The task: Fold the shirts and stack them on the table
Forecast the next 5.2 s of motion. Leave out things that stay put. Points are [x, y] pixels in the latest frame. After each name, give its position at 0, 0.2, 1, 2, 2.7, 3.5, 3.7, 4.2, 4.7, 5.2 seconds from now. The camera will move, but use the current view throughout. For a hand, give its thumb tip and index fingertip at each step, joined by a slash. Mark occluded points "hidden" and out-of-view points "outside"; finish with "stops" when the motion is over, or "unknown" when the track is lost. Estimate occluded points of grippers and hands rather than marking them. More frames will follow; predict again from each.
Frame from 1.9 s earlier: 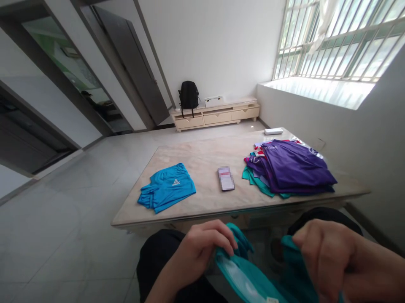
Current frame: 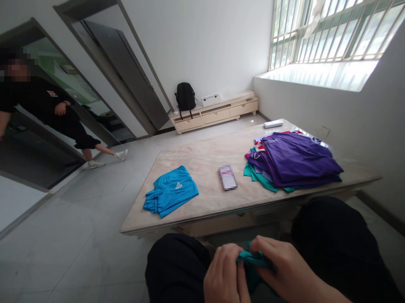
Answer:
teal Suzhou Marathon shirt: [252, 266] [251, 263] [244, 249] [270, 271] [257, 23] [293, 174] [285, 168] [282, 173] [278, 228] [275, 163]
left hand: [236, 262]/[242, 253] [231, 260]/[239, 250] [191, 244]/[206, 234] [210, 240]/[214, 232] unknown
right hand: [261, 264]/[256, 264] [265, 262]/[256, 258] [280, 230]/[268, 225] [322, 264]/[324, 270] outside/[349, 11] [328, 175]/[323, 174] [314, 158]/[313, 154] [276, 213]/[273, 213] [308, 224]/[301, 220] [296, 139]/[293, 145]

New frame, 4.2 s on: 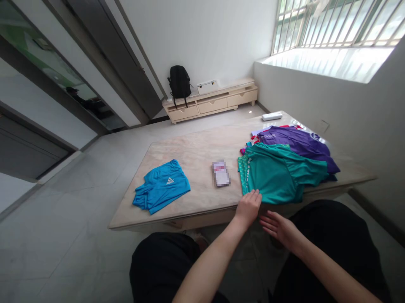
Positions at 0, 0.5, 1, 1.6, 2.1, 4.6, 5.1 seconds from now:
teal Suzhou Marathon shirt: [277, 173] [272, 238] [270, 171] [290, 152] stops
blue shirt with white logo: [163, 186] [163, 186] [163, 186] [163, 186] [163, 186] hidden [235, 242]
left hand: [258, 203]/[262, 196] [258, 256]/[265, 246] [236, 162]/[242, 157] [258, 214]/[260, 205] [176, 191]/[175, 187] [231, 208]/[230, 209] [233, 233]/[238, 208]
right hand: [268, 213]/[265, 212] [301, 232]/[293, 225] [298, 142]/[294, 148] [311, 160]/[308, 157] [295, 169]/[302, 179] unknown

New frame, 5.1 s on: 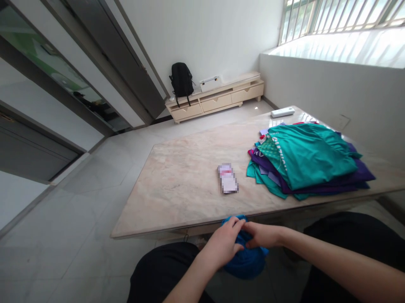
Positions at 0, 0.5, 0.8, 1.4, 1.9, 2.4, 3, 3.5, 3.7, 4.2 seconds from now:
blue shirt with white logo: [246, 255] [258, 244] [256, 237] [251, 227] [252, 254] [247, 263] [248, 260] [248, 248] [251, 262] [268, 276]
left hand: [245, 250]/[249, 220] [243, 244]/[243, 238] [240, 233]/[241, 229] [221, 239]/[232, 224] [210, 256]/[219, 261] [218, 276]/[226, 270] [208, 250]/[213, 256] [221, 251]/[225, 260] [232, 269]/[237, 260] [257, 275]/[259, 284]
right hand: [249, 251]/[231, 230] [253, 229]/[243, 226] [254, 228]/[239, 222] [280, 200]/[264, 191] [296, 213]/[283, 200] [279, 258]/[269, 255] [288, 224]/[279, 220] [283, 223]/[271, 221] [280, 226]/[270, 228] [276, 241]/[264, 245]

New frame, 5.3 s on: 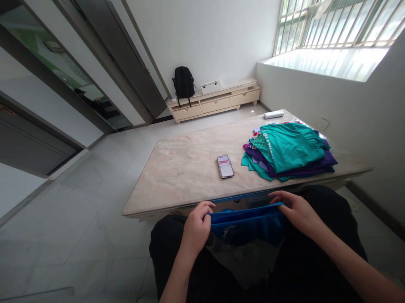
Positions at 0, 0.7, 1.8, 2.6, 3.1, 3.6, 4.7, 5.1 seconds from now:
blue shirt with white logo: [246, 226] [253, 226] [245, 235] [248, 225] [246, 222] [248, 237] [250, 228] [247, 231]
left hand: [207, 214]/[214, 219] [232, 240]/[235, 241] [214, 225]/[211, 226] [211, 219]/[211, 221] [212, 210]/[212, 215] [247, 219]/[245, 224] [247, 226]/[249, 221] [237, 221]/[241, 224]

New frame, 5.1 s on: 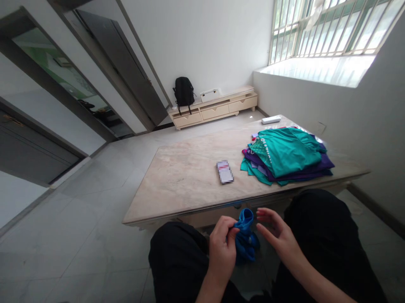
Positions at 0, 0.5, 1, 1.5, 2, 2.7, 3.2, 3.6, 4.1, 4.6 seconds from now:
blue shirt with white logo: [246, 236] [246, 241] [254, 233] [250, 236] [254, 244] [257, 251] [255, 254] [258, 248] [261, 245] [261, 241]
left hand: [236, 226]/[240, 229] [218, 223]/[221, 218] [222, 215]/[228, 214] [225, 225]/[228, 216] [236, 228]/[239, 225] [247, 237]/[249, 232] [251, 254]/[249, 236] [242, 256]/[246, 253] [238, 250]/[242, 248] [227, 244]/[235, 241]
right hand: [256, 226]/[254, 212] [255, 229]/[248, 228] [253, 231]/[243, 222] [258, 225]/[255, 224] [265, 234]/[251, 220] [250, 241]/[249, 241] [255, 243]/[250, 241] [263, 241]/[257, 237] [268, 232]/[261, 227] [276, 227]/[267, 220]

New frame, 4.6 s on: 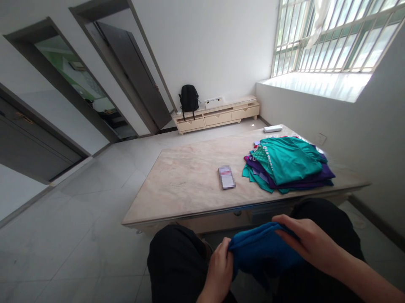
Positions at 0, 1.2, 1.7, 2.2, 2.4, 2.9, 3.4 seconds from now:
blue shirt with white logo: [263, 250] [283, 41] [282, 165] [288, 190] [283, 167] [271, 161] [271, 161]
left hand: [228, 250]/[236, 247] [195, 5]/[195, 21] [245, 177]/[250, 176] [246, 222]/[254, 219] [238, 180]/[242, 177] [249, 232]/[253, 235] [254, 232]/[256, 233]

